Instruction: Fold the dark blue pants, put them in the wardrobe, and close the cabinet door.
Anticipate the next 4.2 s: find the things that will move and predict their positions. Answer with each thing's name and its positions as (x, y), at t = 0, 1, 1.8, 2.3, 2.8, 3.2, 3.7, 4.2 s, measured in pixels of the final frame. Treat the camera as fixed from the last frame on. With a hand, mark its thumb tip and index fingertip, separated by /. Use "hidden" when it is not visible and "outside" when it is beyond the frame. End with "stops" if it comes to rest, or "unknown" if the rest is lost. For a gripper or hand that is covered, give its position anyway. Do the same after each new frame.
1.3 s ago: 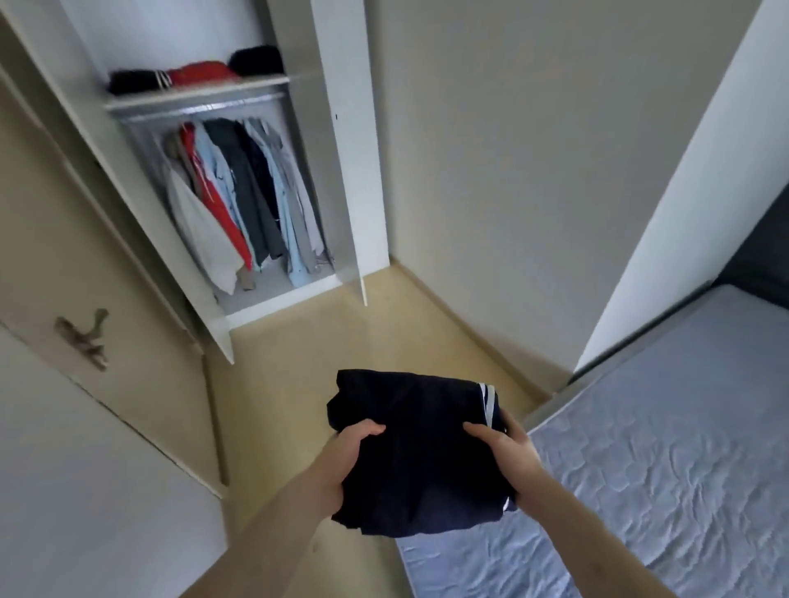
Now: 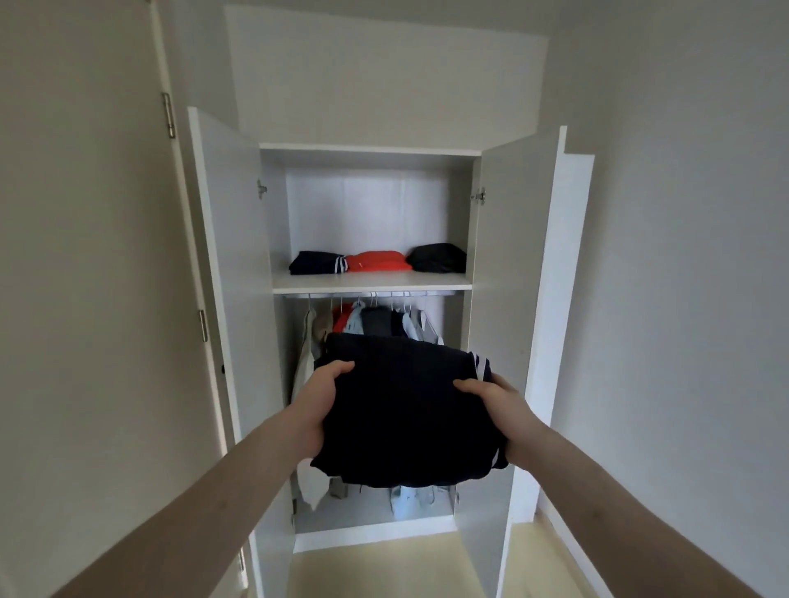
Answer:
folded dark blue pants with white stripes: (407, 411) (358, 256) (330, 279) (327, 274) (315, 272) stops
white wardrobe door with black knob: (247, 358) (247, 358) (247, 358) (247, 358) (247, 358) (247, 358) (247, 358) (236, 320)
left hand: (357, 365)/(372, 381) (337, 234)/(342, 244) (317, 254)/(314, 266) (327, 270)/(318, 263) (316, 281)/(309, 271) (296, 296)/(291, 276) (245, 307)/(249, 288) (246, 295)/(223, 285)
right hand: (455, 384)/(459, 375) (379, 239)/(385, 240) (348, 258)/(351, 264) (343, 254)/(350, 251) (338, 266)/(345, 260) (328, 290)/(332, 273) (326, 318)/(329, 296) (390, 315)/(393, 290)

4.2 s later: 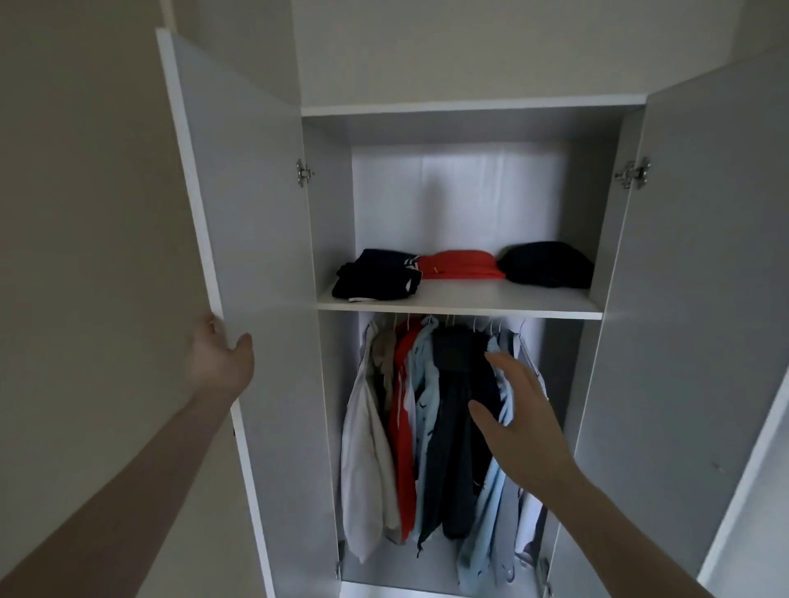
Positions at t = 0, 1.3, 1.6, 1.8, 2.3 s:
white wardrobe door with black knob: (269, 345) (352, 310) (360, 303) stops
white wardrobe door with black knob: (681, 358) (715, 295) (626, 279) (579, 281) (547, 270)
left hand: (249, 336)/(219, 319) (456, 323)/(438, 286) (431, 316)/(429, 277) (420, 315)/(425, 277) (404, 318)/(415, 274)
right hand: (474, 401)/(484, 353) (690, 356)/(699, 298) (579, 329)/(606, 274) (519, 315)/(544, 270) (476, 324)/(484, 283)

